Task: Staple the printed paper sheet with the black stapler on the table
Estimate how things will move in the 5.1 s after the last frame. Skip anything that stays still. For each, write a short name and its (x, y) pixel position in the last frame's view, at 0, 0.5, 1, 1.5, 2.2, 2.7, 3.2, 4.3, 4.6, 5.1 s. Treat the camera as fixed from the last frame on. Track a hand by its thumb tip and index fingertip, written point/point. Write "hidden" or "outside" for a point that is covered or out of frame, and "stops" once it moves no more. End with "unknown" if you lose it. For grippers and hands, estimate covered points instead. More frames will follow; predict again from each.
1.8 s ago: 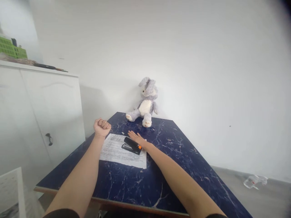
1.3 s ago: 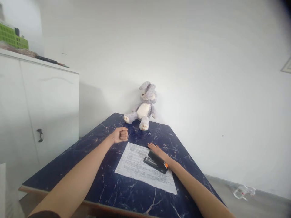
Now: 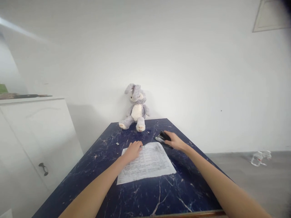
black stapler with orange button: (164, 139) (169, 144) (167, 146) (166, 148) (172, 146) (172, 144) (149, 154) (153, 155) (151, 154) (149, 147)
left hand: (141, 149)/(142, 149) (140, 146)/(141, 145) (150, 155)/(153, 152) (154, 164)/(160, 158) (155, 164)/(161, 159) (155, 168)/(161, 162) (136, 138)/(137, 143) (138, 138)/(144, 144) (139, 139)/(144, 144) (140, 141)/(143, 143)
right hand: (166, 141)/(164, 139) (171, 146)/(167, 145) (168, 149)/(165, 148) (160, 147)/(162, 149) (157, 151)/(160, 150) (174, 147)/(171, 143) (151, 157)/(152, 153) (161, 154)/(156, 151) (156, 162)/(156, 155) (158, 148)/(150, 147)

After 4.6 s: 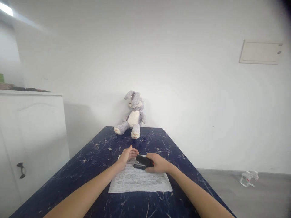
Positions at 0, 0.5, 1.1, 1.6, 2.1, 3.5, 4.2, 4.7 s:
black stapler with orange button: (144, 163) (142, 155) (146, 153) (144, 162) stops
small strip of staples: hidden hidden (130, 152) hidden hidden (156, 146) (160, 150) (160, 151)
left hand: (133, 145)/(137, 152) (133, 147)/(137, 151) (128, 150)/(128, 147) (140, 155)/(144, 152) (143, 162)/(149, 161) (122, 145)/(121, 142) (117, 150)/(117, 148) (121, 152)/(124, 148)
right hand: (147, 172)/(148, 164) (151, 157)/(143, 155) (152, 154)/(150, 151) (144, 163)/(143, 153) (146, 158)/(144, 154) (156, 147)/(157, 144) (157, 147)/(157, 144) (146, 165)/(142, 158)

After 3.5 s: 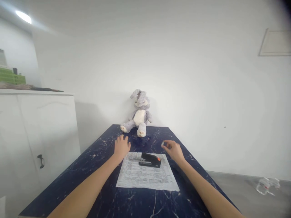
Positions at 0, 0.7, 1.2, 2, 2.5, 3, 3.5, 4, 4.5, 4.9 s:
small strip of staples: (163, 144) (166, 149) stops
left hand: (129, 142)/(128, 139) (123, 147)/(124, 145) (128, 148)/(131, 145) (142, 161)/(145, 157) (141, 161)/(144, 159) (141, 161)/(144, 160) (136, 162)/(139, 160) (137, 160)/(140, 156) (139, 160)/(131, 158) (138, 158)/(130, 158)
right hand: (163, 145)/(163, 143) (164, 145)/(164, 143) (152, 163)/(149, 155) (156, 161)/(153, 156) (156, 161)/(153, 156) (156, 161)/(153, 156) (157, 163)/(154, 156) (165, 167)/(159, 158) (165, 163)/(170, 161) (165, 163)/(172, 161)

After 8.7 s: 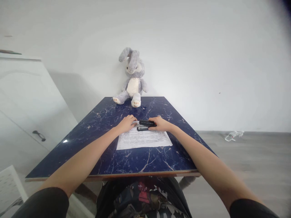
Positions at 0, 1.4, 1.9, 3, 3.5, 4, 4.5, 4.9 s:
black stapler with orange button: (146, 125) (141, 124) (141, 124) (141, 124) (149, 132) (167, 111) (169, 122) (165, 123)
left hand: (137, 123)/(137, 122) (63, 108)/(66, 116) (27, 124)/(43, 126) (122, 111)/(121, 115) (138, 125)/(139, 124) (131, 121)/(136, 121) (129, 120)/(133, 120) (151, 137)/(157, 131)
right hand: (150, 129)/(151, 126) (141, 121)/(137, 116) (113, 123)/(110, 115) (151, 129)/(147, 121) (145, 135)/(146, 131) (168, 110)/(167, 107) (167, 120)/(165, 119) (164, 124)/(161, 122)

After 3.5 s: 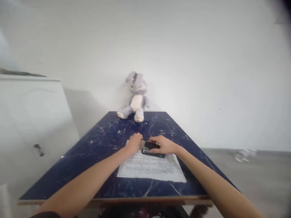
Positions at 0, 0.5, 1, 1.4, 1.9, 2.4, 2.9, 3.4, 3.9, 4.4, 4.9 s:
black stapler with orange button: (153, 149) (170, 127) (173, 138) (169, 140) (167, 144) (173, 140) (172, 140) (154, 139) (153, 142) (152, 142) (146, 137)
left hand: (142, 141)/(143, 140) (135, 137)/(140, 136) (133, 136)/(137, 136) (156, 155)/(161, 149) (158, 161)/(164, 151) (158, 160)/(163, 154) (157, 160)/(163, 151) (140, 132)/(143, 136) (137, 131)/(141, 136) (135, 129)/(140, 134) (142, 133)/(142, 135)
right hand: (150, 152)/(151, 148) (172, 127)/(170, 124) (172, 137)/(169, 136) (168, 141)/(165, 138) (167, 124)/(162, 126) (152, 142)/(152, 138) (174, 143)/(172, 140) (154, 139)/(154, 137) (161, 144)/(153, 139) (155, 148)/(151, 141) (157, 140)/(147, 137)

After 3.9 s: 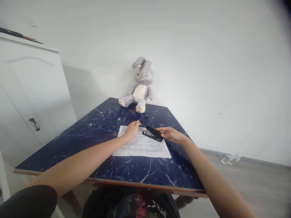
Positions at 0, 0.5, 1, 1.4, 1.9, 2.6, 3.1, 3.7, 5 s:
black stapler with orange button: (153, 133) (152, 133) (147, 127) (152, 126) (152, 135) (160, 141) (160, 141) (160, 141) (161, 135)
small strip of staples: hidden hidden hidden (141, 125) (141, 118) (154, 131) (163, 126) (161, 126) hidden
left hand: (138, 120)/(141, 125) (136, 118)/(140, 124) (144, 123)/(143, 125) (142, 125)/(142, 125) (140, 119)/(142, 117) (153, 132)/(151, 131) (144, 123)/(141, 126) (139, 129)/(141, 130) (151, 132)/(151, 130)
right hand: (161, 136)/(154, 130) (154, 139)/(151, 132) (157, 132)/(148, 128) (162, 131)/(153, 124) (152, 137)/(153, 135) (157, 136)/(153, 133) (165, 127)/(164, 126) (165, 130)/(161, 126) (162, 132)/(157, 129)

